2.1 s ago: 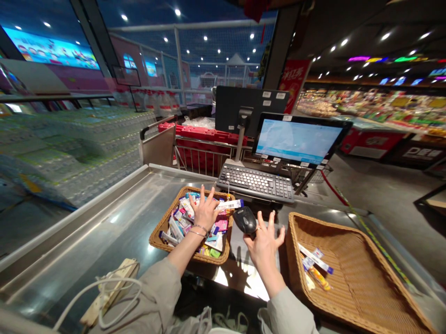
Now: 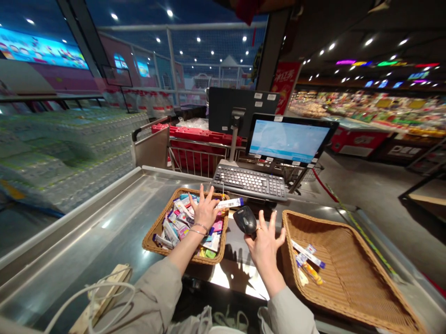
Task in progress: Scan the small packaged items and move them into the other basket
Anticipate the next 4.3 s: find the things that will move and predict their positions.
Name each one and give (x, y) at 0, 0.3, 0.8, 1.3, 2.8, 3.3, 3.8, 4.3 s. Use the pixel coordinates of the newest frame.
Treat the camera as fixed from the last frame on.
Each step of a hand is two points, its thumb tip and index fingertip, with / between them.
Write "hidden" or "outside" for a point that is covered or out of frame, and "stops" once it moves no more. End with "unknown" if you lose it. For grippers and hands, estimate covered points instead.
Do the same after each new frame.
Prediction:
black handheld barcode scanner: (245, 220) (251, 220) (268, 225) (287, 233) (347, 273) (327, 256) (279, 226) (253, 218)
slim white packet with purple ends: (230, 203) (237, 204) (253, 206) (274, 213) (336, 244) (316, 266) stops
left hand: (220, 208)/(220, 205) (226, 207)/(226, 205) (240, 208)/(240, 204) (259, 213)/(259, 208) (302, 232)/(318, 228) (293, 225)/(300, 212) (250, 214)/(253, 200) (217, 215)/(217, 202)
right hand: (252, 233)/(251, 220) (258, 235)/(259, 219) (274, 239)/(278, 223) (293, 248)/(297, 235) (349, 292)/(364, 284) (328, 270)/(339, 265) (281, 238)/(286, 230) (256, 230)/(258, 222)

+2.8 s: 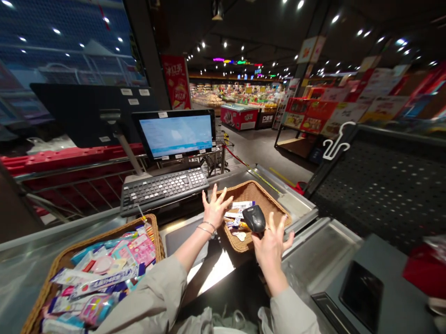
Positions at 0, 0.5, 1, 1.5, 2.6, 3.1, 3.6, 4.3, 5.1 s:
black handheld barcode scanner: (254, 219) (242, 216) (206, 217) (181, 226) (171, 231) stops
slim white packet with purple ends: (241, 205) (235, 231) stops
slim white packet with purple ends: (105, 281) (105, 281) (105, 281) hidden (119, 281) (122, 280) (127, 259) (128, 260) (136, 240)
left hand: (225, 208)/(233, 199) (216, 208)/(217, 194) (178, 224)/(175, 208) (140, 251)/(134, 235) (114, 287)/(114, 277) (113, 282)/(109, 285) (118, 272)/(117, 261) (117, 271)/(117, 264) (130, 250)/(127, 245)
right hand: (258, 231)/(263, 219) (245, 226)/(250, 216) (210, 227)/(212, 216) (186, 236)/(188, 225) (178, 242)/(178, 229) stops

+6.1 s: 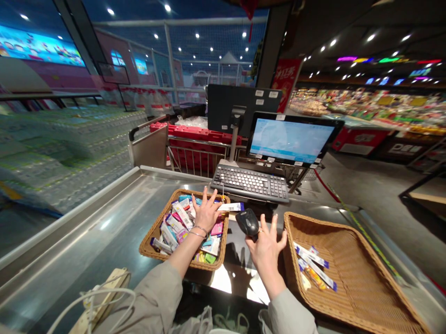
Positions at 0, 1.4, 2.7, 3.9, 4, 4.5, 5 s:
black handheld barcode scanner: (247, 223) (250, 224) (257, 226) (294, 243) (297, 245) (315, 253) (348, 272)
slim white packet with purple ends: (230, 207) (236, 208) (244, 208) (282, 220) (286, 221) (302, 228) (318, 242)
left hand: (223, 210)/(223, 205) (229, 210)/(228, 205) (234, 209)/(235, 204) (270, 219)/(270, 212) (274, 220)/(274, 213) (288, 225)/(289, 219) (301, 231)/(305, 228)
right hand: (253, 234)/(253, 226) (255, 235)/(255, 228) (264, 239)/(266, 222) (297, 257)/(307, 246) (301, 259)/(311, 249) (316, 265)/(329, 259) (351, 288)/(367, 283)

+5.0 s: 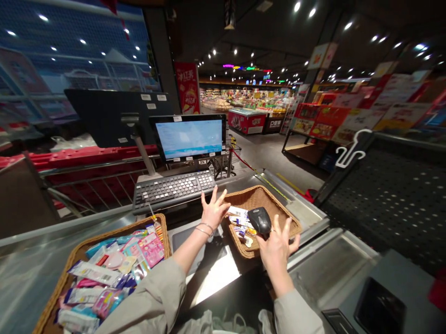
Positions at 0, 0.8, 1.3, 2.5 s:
black handheld barcode scanner: (259, 221) (244, 218) (214, 219) (185, 229)
slim white packet with purple ends: (238, 212) hidden hidden (234, 221)
left hand: (229, 210)/(231, 206) (214, 214)/(216, 203) (183, 225)/(183, 213) (138, 265)/(121, 250)
right hand: (262, 231)/(269, 221) (245, 227)/(252, 217) (217, 229)/(219, 221) (190, 240)/(192, 234)

